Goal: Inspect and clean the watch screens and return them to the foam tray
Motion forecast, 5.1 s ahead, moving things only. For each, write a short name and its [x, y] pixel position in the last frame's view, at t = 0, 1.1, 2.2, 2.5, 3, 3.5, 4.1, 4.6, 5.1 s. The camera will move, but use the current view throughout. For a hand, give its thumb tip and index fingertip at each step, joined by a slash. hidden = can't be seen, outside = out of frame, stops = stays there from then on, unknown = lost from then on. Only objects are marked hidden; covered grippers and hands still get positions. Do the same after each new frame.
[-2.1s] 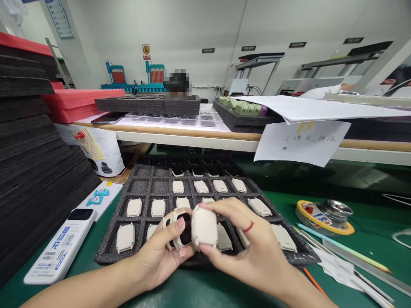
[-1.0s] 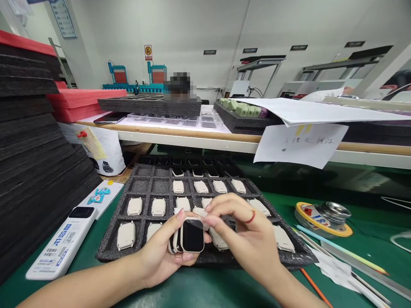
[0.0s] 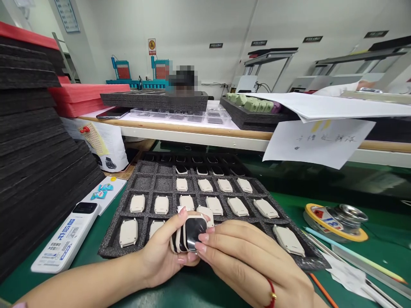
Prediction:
cream smartwatch body: [195, 234] [219, 206] [207, 214] stops
cream smartwatch body: [182, 236] [202, 259] [195, 239] [195, 238] [195, 237] [203, 245] [217, 207] [213, 207] [210, 208]
cream smartwatch body: [175, 239] [191, 253] [179, 242] [179, 242] [179, 241] [185, 241] [184, 239] [199, 294] [196, 250]
small white pad: hidden [185, 210] [185, 210] [185, 210] [185, 210] [185, 210] [185, 210] [183, 210] [321, 214]
left hand: [187, 206]/[204, 221] [233, 280]/[216, 259] [193, 207]/[211, 231] [191, 206]/[211, 230] [191, 207]/[207, 229] [196, 212]/[206, 235] [204, 223]/[199, 238] outside [226, 275]/[210, 260]
right hand: [216, 256]/[195, 250] [214, 214]/[214, 197] [237, 205]/[237, 212] [238, 208]/[238, 205] [215, 260]/[195, 258] [192, 258]/[193, 220] [212, 216]/[213, 197] [184, 211]/[184, 202] [316, 211]/[316, 216]

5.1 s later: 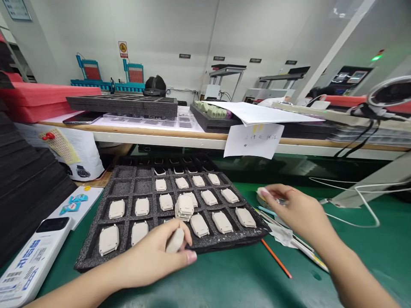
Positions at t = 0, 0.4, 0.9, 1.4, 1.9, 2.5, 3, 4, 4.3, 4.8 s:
cream smartwatch body: [175, 240] [162, 219] [162, 223] [173, 229] [172, 227] [173, 226] [171, 222] [172, 226] [179, 234] [188, 233]
small white pad: [262, 193] [272, 204] [283, 215] stops
left hand: [199, 254]/[187, 247] [165, 197]/[172, 213] [165, 200]/[172, 218] [166, 202]/[190, 215] [168, 202]/[187, 219] [164, 201]/[190, 207] [162, 201]/[184, 209] [165, 199]/[175, 214] [187, 219]/[186, 224] [195, 245]/[194, 218]
right hand: [259, 192]/[260, 196] [269, 205]/[263, 215] unknown

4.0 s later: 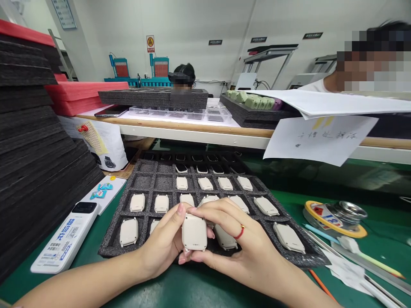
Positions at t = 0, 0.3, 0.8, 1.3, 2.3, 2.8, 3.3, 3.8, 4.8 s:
cream smartwatch body: [195, 234] [201, 242] [211, 242] [210, 243] [212, 245] [209, 246] [212, 248] [212, 246] [210, 243]
white cleaning cloth: [347, 272] [347, 272] [341, 266] [358, 215] [236, 239] [208, 258] [210, 239] [232, 243] [213, 249]
left hand: [187, 201]/[197, 219] [212, 227]/[209, 231] [219, 258]/[219, 225] [218, 260]/[219, 227] [220, 267]/[224, 233] [218, 263]/[222, 234] [222, 267]/[224, 239] [222, 266]/[225, 237] [219, 265]/[225, 235]
right hand: [192, 251]/[187, 211] [337, 190]/[306, 173] [335, 255]/[333, 256] [354, 201]/[359, 207] [245, 244]/[237, 241] [215, 240]/[210, 244] [216, 236]/[212, 240] [230, 231]/[231, 235] [214, 250]/[213, 253]

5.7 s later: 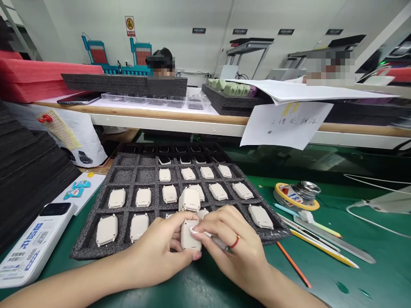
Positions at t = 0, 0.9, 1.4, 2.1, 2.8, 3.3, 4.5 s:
white cleaning cloth: [198, 231] [199, 245] [224, 218] [321, 191] [198, 239] [183, 246] [221, 214]
left hand: [201, 253]/[202, 224] [197, 258]/[204, 229] [200, 256]/[204, 229] [197, 250]/[201, 219] [196, 259]/[205, 224] [194, 259]/[206, 233] [202, 255]/[202, 224]
right hand: [200, 230]/[197, 235] [198, 242]/[198, 248] [225, 212]/[222, 218] [315, 177]/[319, 185] [209, 235]/[202, 238] [192, 234]/[188, 242] [219, 205]/[217, 210]

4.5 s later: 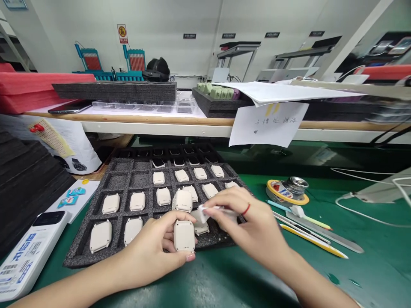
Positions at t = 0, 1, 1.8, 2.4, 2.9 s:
cream smartwatch body: [184, 236] [183, 238] [184, 237] [190, 232] [181, 196]
white cleaning cloth: [205, 213] [181, 224] [278, 201] [297, 231] hidden
left hand: [194, 255]/[194, 225] [194, 252]/[195, 225] [192, 259]/[195, 227] [200, 272]/[192, 224] [198, 274]/[188, 271]
right hand: [208, 205]/[206, 209] [192, 223]/[188, 229] [265, 184]/[278, 198] [190, 238]/[181, 212] [180, 222]/[167, 194]

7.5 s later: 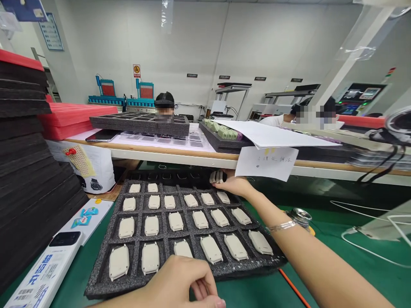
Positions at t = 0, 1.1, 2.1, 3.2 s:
bunch of four cream smartwatch bodies: [218, 177] [207, 255] [197, 261] [198, 274]
left hand: [226, 306]/[212, 302] [188, 232]/[204, 235] [222, 293]/[199, 243] [218, 295]/[210, 243]
right hand: [212, 177]/[213, 173] [188, 280]/[199, 210] [183, 288]/[190, 216] [193, 295]/[181, 216]

